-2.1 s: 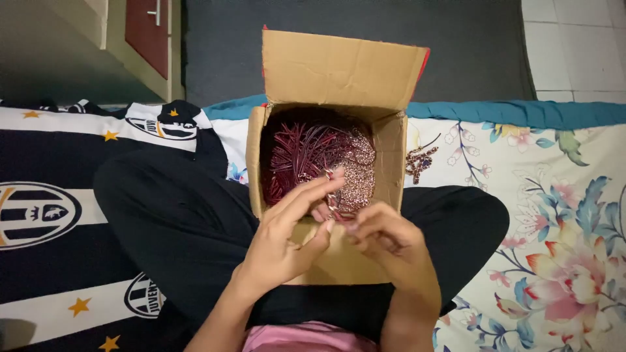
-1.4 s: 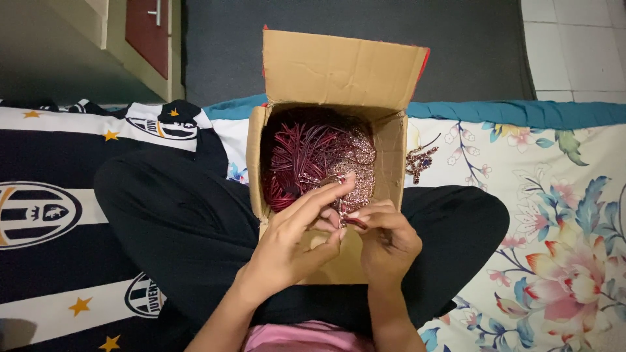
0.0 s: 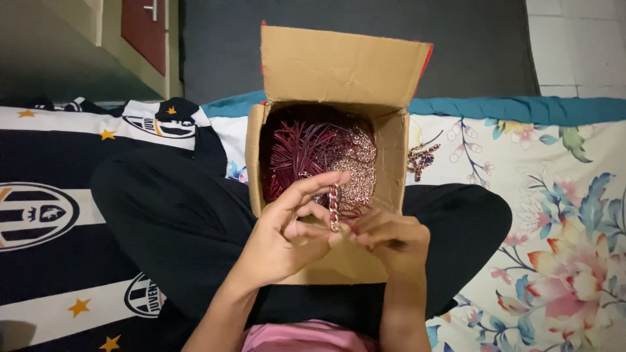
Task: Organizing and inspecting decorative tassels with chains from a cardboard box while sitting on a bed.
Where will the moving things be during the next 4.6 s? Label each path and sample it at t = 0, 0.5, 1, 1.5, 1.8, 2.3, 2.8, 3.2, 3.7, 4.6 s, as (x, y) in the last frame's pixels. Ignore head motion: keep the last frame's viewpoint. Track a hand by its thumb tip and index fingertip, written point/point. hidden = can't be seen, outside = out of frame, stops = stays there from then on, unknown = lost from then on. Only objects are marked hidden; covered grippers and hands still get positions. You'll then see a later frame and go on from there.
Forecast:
gold chain woven with red cord: (334, 207) (341, 208) (338, 207) (341, 208) (342, 209) (340, 205) (334, 200) (335, 202) (345, 212) (345, 205)
left hand: (335, 240)/(338, 181) (346, 238)/(345, 179) (345, 238)/(343, 179) (347, 239)/(345, 180) (348, 240)/(346, 184) (338, 228)/(349, 192) (337, 222)/(346, 183) (335, 224)/(347, 187) (346, 237)/(357, 202) (339, 224)/(351, 216)
right hand: (362, 245)/(359, 240) (352, 226)/(352, 225) (350, 227)/(345, 226) (353, 223)/(346, 226) (351, 229)/(370, 226) (346, 228)/(341, 228) (359, 247)/(358, 247) (354, 241)/(351, 236) (360, 222)/(361, 224) (356, 218)/(353, 215)

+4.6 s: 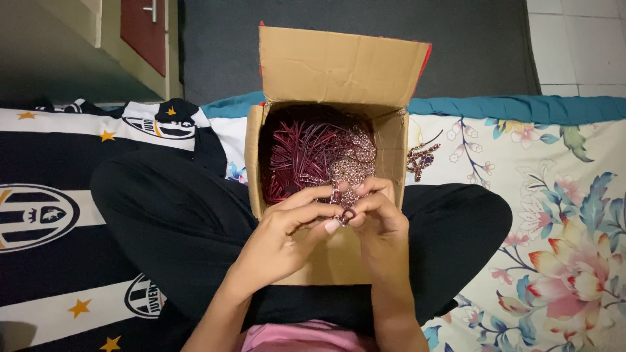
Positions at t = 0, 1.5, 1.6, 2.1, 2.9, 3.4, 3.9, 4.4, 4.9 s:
gold chain woven with red cord: (341, 205) (328, 198) (342, 213) (317, 216) (545, 238) (425, 161) (439, 163) stops
dark red leather cord: hidden hidden hidden hidden hidden (358, 207) (406, 196) (623, 232) (398, 205)
plain gold chain: hidden hidden hidden hidden hidden hidden hidden (349, 169) (347, 183)
left hand: (336, 225)/(348, 216) (321, 218)/(332, 186) (330, 255)/(341, 240) (228, 235)/(234, 234) (355, 218)/(355, 209) (353, 192)/(363, 186) (369, 265)/(383, 259) (340, 180)/(349, 181) (348, 178)/(344, 175)
right hand: (353, 218)/(350, 215) (333, 254)/(343, 225) (344, 222)/(363, 183) (361, 229)/(374, 215) outside (423, 163)/(427, 160) (416, 227)/(415, 225) (610, 291)/(589, 260) (364, 212)/(367, 182)

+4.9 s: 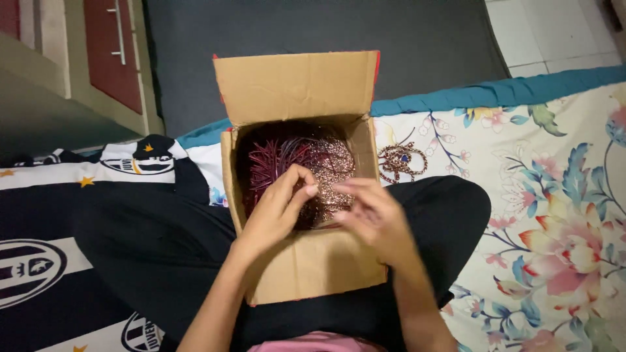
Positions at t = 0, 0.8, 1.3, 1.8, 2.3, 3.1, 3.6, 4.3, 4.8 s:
dark red leather cord: (367, 207) (320, 129) (328, 118) (314, 136) (298, 165) (304, 171) (297, 141) (297, 153) (301, 141)
plain gold chain: (315, 194) (315, 161) (309, 178) (299, 172) (292, 210) (310, 182) (302, 180) (302, 180) (307, 171)
left hand: (314, 188)/(312, 186) (314, 168)/(302, 159) (300, 191)/(303, 197) (290, 166)/(288, 181) (290, 189)/(313, 177) (310, 184)/(319, 170) (300, 185)/(318, 158) (301, 168)/(312, 158) (308, 174)/(301, 156)
right hand: (336, 218)/(335, 189) (319, 178)/(323, 149) (331, 156)/(335, 152) (306, 175)/(304, 140) (289, 209)/(300, 178) (315, 198)/(313, 169) (302, 169)/(312, 153) (301, 173)/(334, 160) (305, 164)/(336, 150)

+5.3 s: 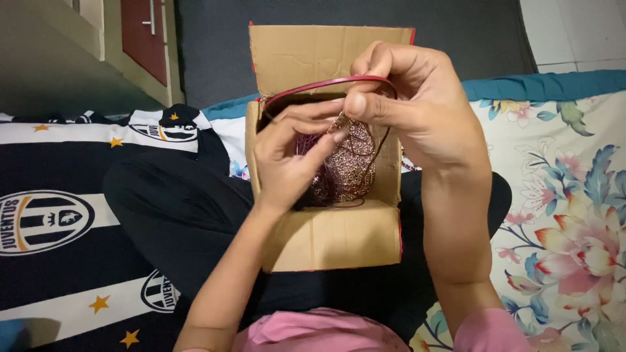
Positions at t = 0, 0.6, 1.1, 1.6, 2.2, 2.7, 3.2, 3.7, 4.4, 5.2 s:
dark red leather cord: (344, 80) (341, 93) (364, 86) (357, 85) (355, 79) (351, 92) (347, 93) (344, 107) (345, 110) (341, 126)
plain gold chain: (339, 124) (348, 115) (344, 118) (342, 107) (346, 110) (342, 125) (345, 123) (340, 140) (351, 141) (354, 149)
left hand: (343, 132)/(330, 132) (346, 120)/(341, 117) (344, 124)/(341, 115) (339, 117)/(335, 108) (342, 124)/(325, 105) (355, 143)/(330, 115) (335, 133)/(330, 112) (325, 158)/(336, 154) (345, 154)/(338, 143) (348, 155)/(347, 146)
right hand: (347, 104)/(382, 94) (361, 98)/(359, 99) (359, 108)/(366, 108) (343, 120)/(351, 91) (341, 113)/(355, 97) (341, 130)/(354, 110) (342, 128)/(355, 107) (341, 143)/(348, 121) (354, 147)/(358, 124) (349, 160)/(357, 132)

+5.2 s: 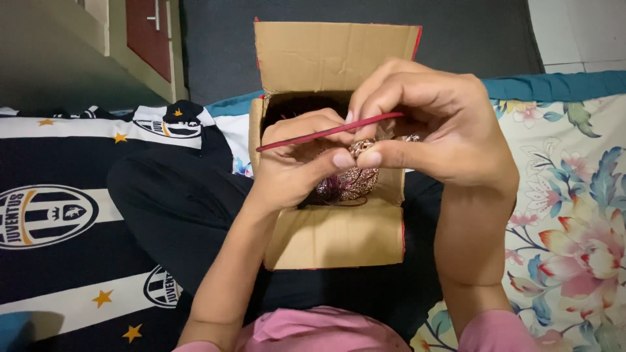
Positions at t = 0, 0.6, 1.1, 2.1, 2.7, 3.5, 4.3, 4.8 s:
dark red leather cord: (347, 126) (350, 113) (351, 99) (353, 87) (356, 75) (354, 54) (357, 28) (358, 22)
plain gold chain: (359, 149) (358, 140) (360, 132) (353, 122) (354, 118) (350, 109) (353, 108) (356, 107)
left hand: (353, 155)/(352, 146) (350, 143)/(350, 137) (353, 135)/(355, 129) (352, 134)/(355, 116) (345, 141)/(354, 117) (334, 147)/(350, 124) (331, 162)/(343, 161) (336, 168)/(353, 169)
right hand: (354, 160)/(363, 132) (364, 124)/(355, 117) (361, 108)/(366, 112) (351, 97)/(357, 97) (364, 86)/(369, 83) (362, 64)/(369, 70) (370, 38)/(377, 53) (374, 37)/(374, 37)

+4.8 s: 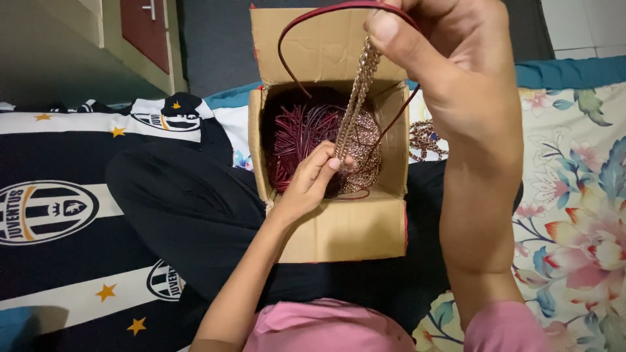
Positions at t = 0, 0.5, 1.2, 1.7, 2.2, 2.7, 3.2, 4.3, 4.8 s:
dark red leather cord: (357, 5) (352, 1) (314, 7) (284, 39) (306, 8) (320, 112) (329, 127) (375, 138) (384, 157)
plain gold chain: (357, 98) (359, 97) (355, 94) (354, 91) (356, 94) (336, 143) (339, 156) (321, 145) (322, 147)
left hand: (336, 161)/(354, 162) (340, 163)/(361, 154) (336, 159)/(354, 156) (337, 164)/(348, 166) (342, 166)/(358, 161) (335, 141)/(330, 122) (330, 156)/(330, 150) (317, 155)/(321, 144) (319, 156)/(321, 144)
right hand: (375, 22)/(375, 22) (377, 14)/(384, 17) (378, 11)/(386, 10) (386, 10)/(408, 4) (380, 15)/outside (335, 123)/(343, 123) (340, 140)/(332, 133) (375, 172)/(359, 171) (380, 191)/(388, 154)

